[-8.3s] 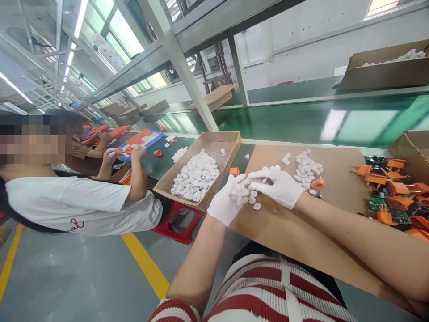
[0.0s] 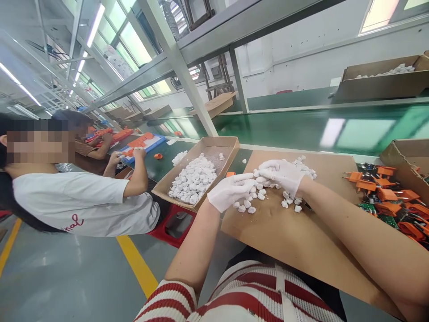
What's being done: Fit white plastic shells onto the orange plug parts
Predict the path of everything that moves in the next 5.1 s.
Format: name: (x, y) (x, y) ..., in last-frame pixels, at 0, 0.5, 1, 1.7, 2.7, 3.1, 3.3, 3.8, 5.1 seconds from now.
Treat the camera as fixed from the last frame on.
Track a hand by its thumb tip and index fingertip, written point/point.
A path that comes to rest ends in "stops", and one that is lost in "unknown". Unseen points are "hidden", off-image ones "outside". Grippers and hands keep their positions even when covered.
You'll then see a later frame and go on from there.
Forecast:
left hand: (251, 189)/(256, 175) (261, 174)/(267, 162) (268, 163)/(273, 163) (247, 173)/(257, 161) (280, 185)/(285, 180) (292, 171)/(283, 170) (301, 167)/(296, 169) (287, 203)/(286, 197) (331, 179)/(338, 175)
right hand: (259, 173)/(257, 172) (258, 173)/(254, 171) (271, 161)/(265, 163) (269, 170)/(264, 163) (310, 152)/(308, 140) (314, 185)/(311, 178) (310, 192)/(309, 191) (327, 189)/(317, 181) (341, 173)/(323, 169)

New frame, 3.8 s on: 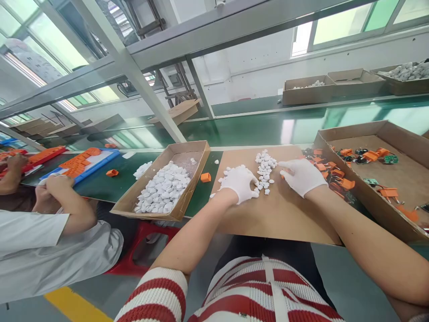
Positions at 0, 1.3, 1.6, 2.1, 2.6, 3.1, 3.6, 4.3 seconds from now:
orange plug part with circuit board: hidden hidden hidden (291, 180) (269, 153) (274, 171) (278, 162) (287, 154)
handful of small white plastic pieces: hidden hidden hidden (302, 156) (288, 165) (285, 165) (288, 165) (305, 158)
left hand: (258, 189)/(257, 185) (284, 161)/(287, 157) (286, 162)/(292, 153) (288, 182)/(295, 183) (278, 153)/(269, 146) (282, 153)/(281, 156) (284, 153)/(279, 162) (276, 157)/(278, 148)
right hand: (284, 171)/(277, 167) (286, 153)/(277, 153) (294, 149)/(286, 149) (310, 146)/(302, 144) (286, 160)/(280, 156) (281, 164)/(277, 160) (286, 167)/(281, 159) (301, 146)/(295, 145)

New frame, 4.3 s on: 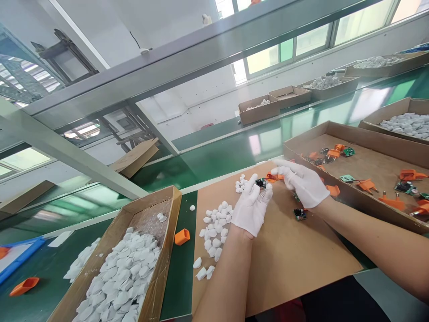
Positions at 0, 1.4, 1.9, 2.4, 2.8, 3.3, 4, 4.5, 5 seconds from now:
orange plug part with circuit board: (268, 180) (272, 201) (265, 184) (266, 188) (267, 192) hidden hidden (268, 188) (270, 183)
left hand: (257, 185)/(256, 174) (285, 195)/(285, 196) (258, 184)/(262, 178) (265, 186)/(269, 184) (263, 185)/(266, 183) (265, 187)/(269, 186) (264, 187)/(271, 187) (269, 189)/(276, 186) (273, 188)/(278, 189)
right hand: (279, 168)/(272, 167) (275, 182)/(275, 161) (273, 180)/(266, 177) (276, 188)/(263, 177) (270, 193)/(258, 178) (269, 191)/(259, 180) (272, 187)/(262, 173) (272, 201)/(260, 174) (273, 191)/(259, 180)

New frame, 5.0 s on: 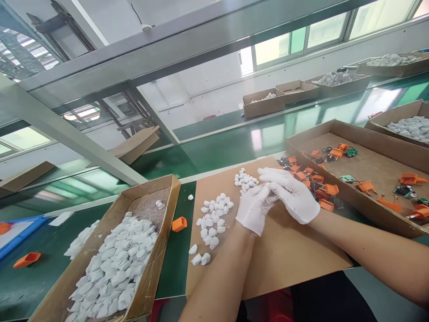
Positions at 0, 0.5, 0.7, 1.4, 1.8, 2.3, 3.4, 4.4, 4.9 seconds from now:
orange plug part with circuit board: (269, 178) (271, 175) (270, 176) (266, 183) (262, 176) (262, 177) hidden hidden (237, 175)
white plastic shell: (271, 183) (268, 181) (265, 182) (273, 182) (274, 182) (276, 182) (266, 197) (272, 198) (250, 164)
handful of small white plastic pieces: hidden hidden hidden hidden hidden hidden (278, 194) (276, 199) (257, 211)
left hand: (272, 183)/(276, 185) (265, 179)/(273, 179) (263, 177)/(273, 181) (269, 184)/(270, 177) (272, 185)/(266, 174) (269, 185)/(263, 177) (268, 187)/(264, 194) (273, 187)/(269, 198) (234, 173)/(229, 172)
right hand: (271, 186)/(258, 175) (259, 196)/(270, 161) (254, 199)/(258, 170) (274, 179)/(264, 167) (271, 180)/(266, 174) (267, 184)/(263, 176) (265, 198)/(252, 185) (260, 201)/(256, 176) (257, 215)/(262, 214)

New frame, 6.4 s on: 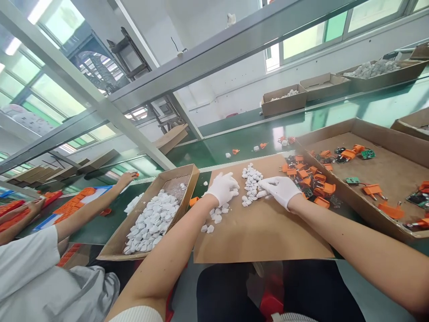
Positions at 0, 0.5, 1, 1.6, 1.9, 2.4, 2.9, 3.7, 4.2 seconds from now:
orange plug part with circuit board: (285, 169) (285, 169) (284, 167) (284, 166) (271, 163) (251, 177) (260, 182) (257, 171) (257, 174)
handful of small white plastic pieces: (261, 191) (270, 175) (272, 168) hidden hidden hidden hidden (275, 175) (272, 172)
left hand: (237, 192)/(238, 193) (263, 170)/(267, 163) (267, 184)/(265, 160) (259, 178)/(262, 170) (268, 181)/(261, 166) (253, 170)/(258, 166) (264, 179)/(264, 171) (255, 173)/(258, 169) (259, 176)/(263, 168)
right hand: (259, 183)/(259, 191) (267, 167)/(265, 167) (273, 161)/(272, 156) (291, 171)/(296, 171) (273, 164)/(276, 165) (264, 177)/(260, 172) (265, 172)/(265, 169) (268, 162)/(271, 157) (266, 175)/(266, 169)

